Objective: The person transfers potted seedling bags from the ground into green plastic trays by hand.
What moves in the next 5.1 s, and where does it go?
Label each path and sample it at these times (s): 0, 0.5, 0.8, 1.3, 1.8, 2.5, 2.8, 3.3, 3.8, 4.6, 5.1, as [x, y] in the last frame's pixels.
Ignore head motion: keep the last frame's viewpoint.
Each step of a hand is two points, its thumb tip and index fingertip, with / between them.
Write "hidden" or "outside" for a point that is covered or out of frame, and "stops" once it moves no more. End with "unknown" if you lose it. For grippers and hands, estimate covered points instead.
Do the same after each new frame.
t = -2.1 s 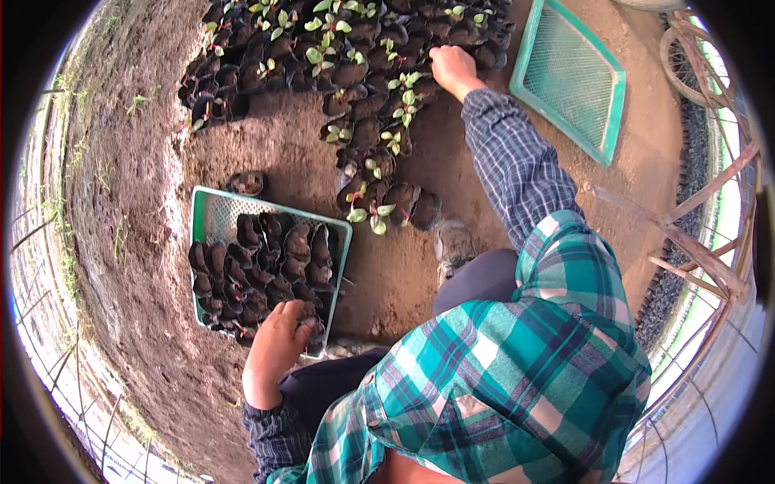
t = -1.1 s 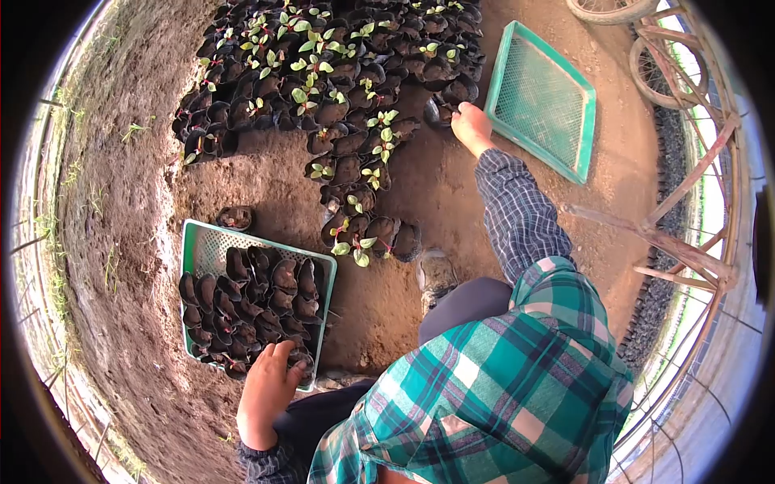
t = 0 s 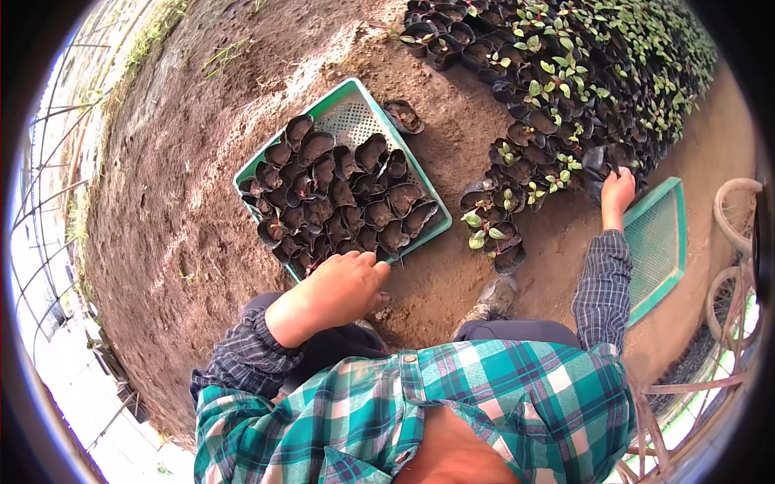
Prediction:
green plastic mesh tray: [343, 188] [343, 188] [343, 188] [343, 188] [345, 194] [270, 275] [282, 286] [363, 307] stops
bunch of black soil bags: [609, 165] [262, 96] [269, 134] [256, 144] [231, 252] [231, 252] [231, 252] [231, 252] hidden hidden hidden
black soil bag: [402, 117] [402, 117] [402, 117] [402, 117] [402, 117] [402, 117] [402, 117] [404, 117] [422, 113] [597, 168] [595, 167]
left hand: [382, 298]/[377, 276] [358, 332]/[351, 305] [318, 335]/[318, 317] [302, 347]/[303, 323] [264, 233]/[272, 237] [220, 332]/[232, 324] [229, 336]/[241, 339] [188, 288]/[200, 281] unknown
right hand: [613, 172]/[620, 169] [361, 77]/[359, 77] [328, 127]/[328, 126] [338, 123]/[330, 118] [402, 150]/[417, 153] [291, 235]/[305, 242] [317, 214]/[327, 217] [417, 118]/[431, 127] [440, 127]/[435, 129] [594, 180]/[593, 177] [562, 221]/[561, 215]

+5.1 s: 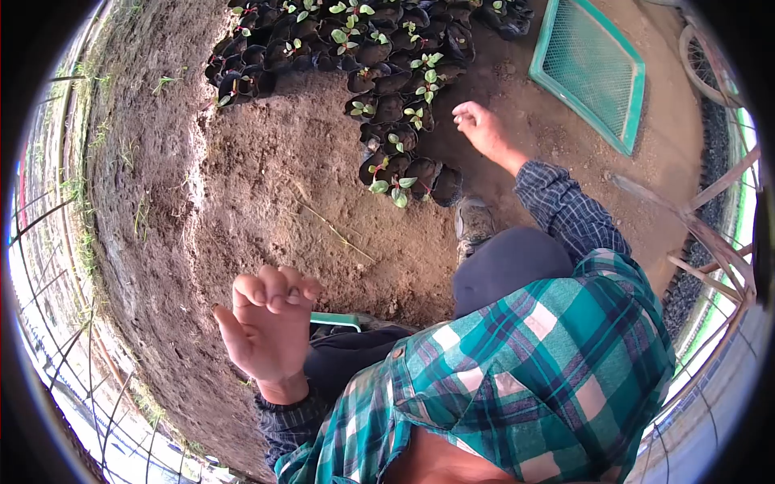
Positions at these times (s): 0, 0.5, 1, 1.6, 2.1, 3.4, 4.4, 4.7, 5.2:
black soil bag: [447, 185] [447, 185] [447, 185] [443, 191] [452, 178] [475, 67] [465, 69] stops
left hand: [218, 308]/[259, 310] [200, 323]/[237, 322] [201, 339]/[242, 331] [199, 344]/[241, 333] [202, 347]/[248, 339] [214, 380]/[271, 363] [231, 473]/[290, 469] [221, 477]/[262, 483] [211, 482]/[243, 483]
right hand: [461, 118]/[457, 113] [437, 180]/[435, 173] [417, 174]/[432, 184] [437, 189]/[438, 180] [463, 162]/[462, 163] [485, 79]/[477, 80] [459, 217]/[464, 209] [461, 241]/[473, 229] [461, 241]/[473, 225]

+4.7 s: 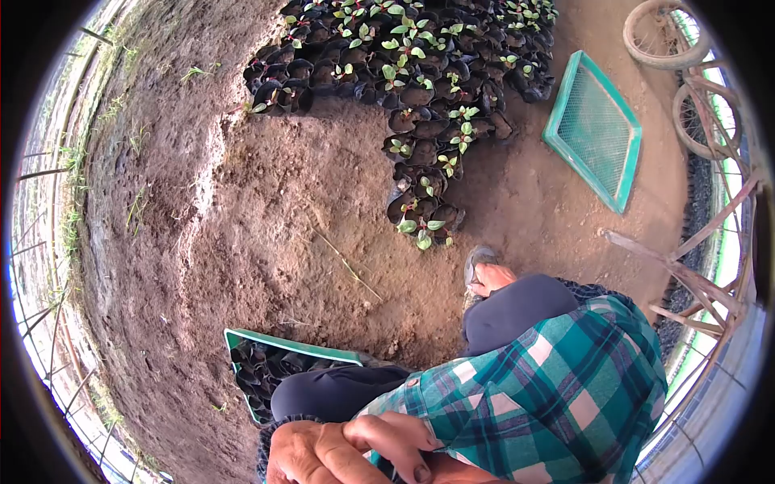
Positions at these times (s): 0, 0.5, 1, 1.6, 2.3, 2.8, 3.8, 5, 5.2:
black soil bag: [500, 126] [500, 126] [500, 126] [500, 126] [509, 141] [508, 147] [506, 157] stops
black soil bag: hidden hidden hidden [480, 128] [480, 128] [483, 131] [496, 175] hidden hidden
black soil bag: hidden hidden hidden hidden hidden hidden [429, 149] [409, 172] [421, 162]
left hand: outside outside outside outside outside/[392, 463] outside/[390, 466] outside/[387, 426] [387, 452]/[427, 390] [383, 459]/[423, 392]
right hand: [471, 287]/[482, 276] [471, 287]/[482, 273] [469, 286]/[483, 275] [485, 197]/[494, 205] [517, 156]/[511, 151] [488, 134]/[495, 127] [518, 174]/[521, 170] [416, 166]/[419, 164] [439, 151]/[433, 149]

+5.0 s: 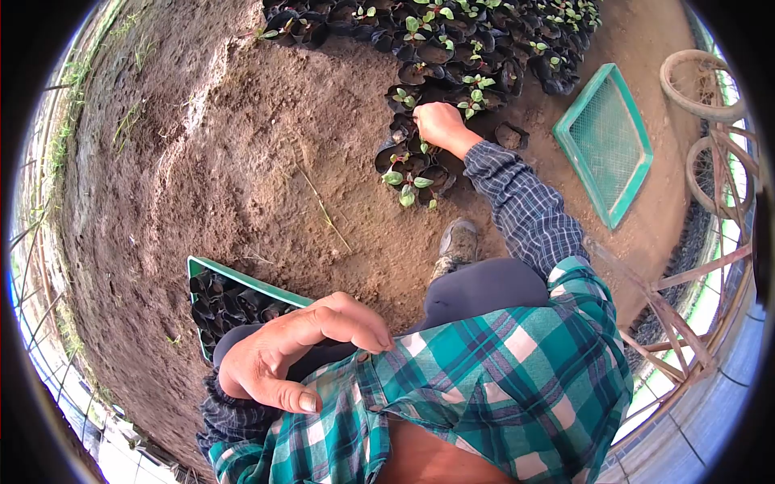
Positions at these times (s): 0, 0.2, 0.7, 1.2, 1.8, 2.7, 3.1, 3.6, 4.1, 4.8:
green plastic mesh tray: [604, 145] [604, 145] [604, 145] [604, 145] [612, 139] [702, 70] [157, 125] [170, 119] stops
black soil bag: [408, 126] [422, 117] [464, 172] [463, 164] stops
left hand: [313, 415]/[374, 349] [308, 422]/[369, 352] [318, 432]/[374, 364] [324, 415]/[370, 336] [347, 299]/[362, 243] [169, 163]/[270, 128] [145, 256]/[134, 245] [147, 238]/[149, 226] stops
right hand: [417, 121]/[420, 120] [444, 110]/[438, 107] [487, 165]/[486, 166] [543, 144]/[549, 143] [577, 154]/[580, 151] [508, 97]/[510, 87] [456, 152]/[459, 142] [487, 167]/[512, 156] [498, 177]/[514, 147] [495, 163]/[523, 143]

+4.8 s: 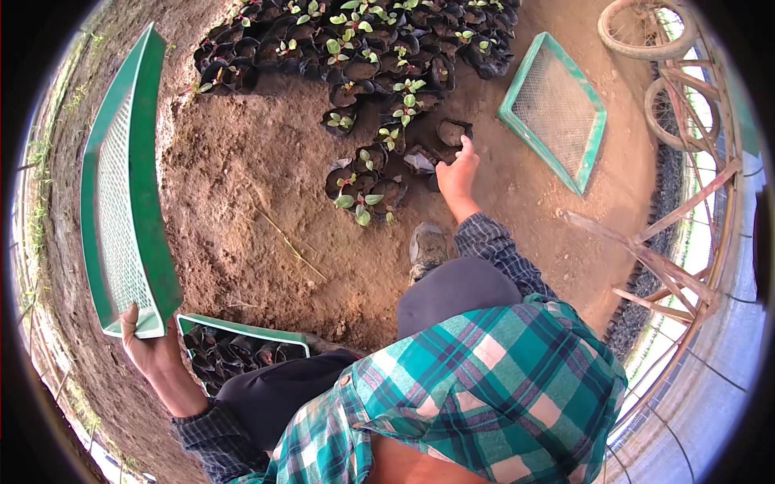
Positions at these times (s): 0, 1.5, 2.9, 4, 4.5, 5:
green plastic mesh tray: [126, 196] [203, 211] [210, 198] [224, 192] stops
black soil bag: [453, 133] [219, 251] [239, 284] stops
black soil bag: [446, 159] [226, 212] [245, 256] stops
bunch of black soil bags: hidden [174, 70] [206, 51] [216, 250] stops
left hand: [132, 306]/[132, 291] [204, 274]/[219, 265] [208, 278]/[188, 274] stops
right hand: [443, 161]/[465, 135] [228, 240]/[223, 241] [212, 46]/[209, 49] [216, 92]/[218, 91] [285, 27]/[299, 16] [262, 29]/[270, 18]

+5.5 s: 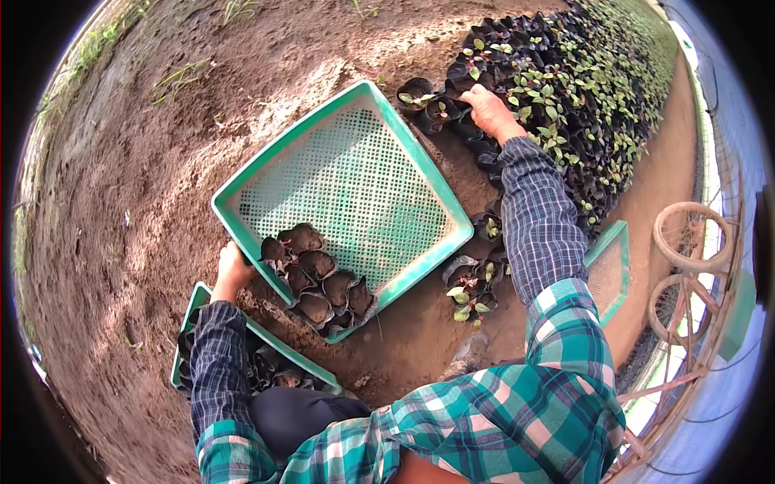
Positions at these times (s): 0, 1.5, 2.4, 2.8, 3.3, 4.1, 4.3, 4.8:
bunch of black soil bags: [461, 103] [260, 210] stops
bunch of black soil bags: hidden [510, 170] [499, 160] [507, 164] [379, 269] [382, 262] stops
bunch of black soil bags: hidden hidden hidden hidden [533, 202] [525, 199] [524, 194] [405, 228]
right hand: [475, 107]/[462, 97] [415, 179]/[413, 176] [504, 155]/[512, 151] [515, 144]/[520, 143] [391, 274]/[391, 266] [524, 204]/[527, 210] [529, 203]/[532, 209] [414, 232]/[417, 229]

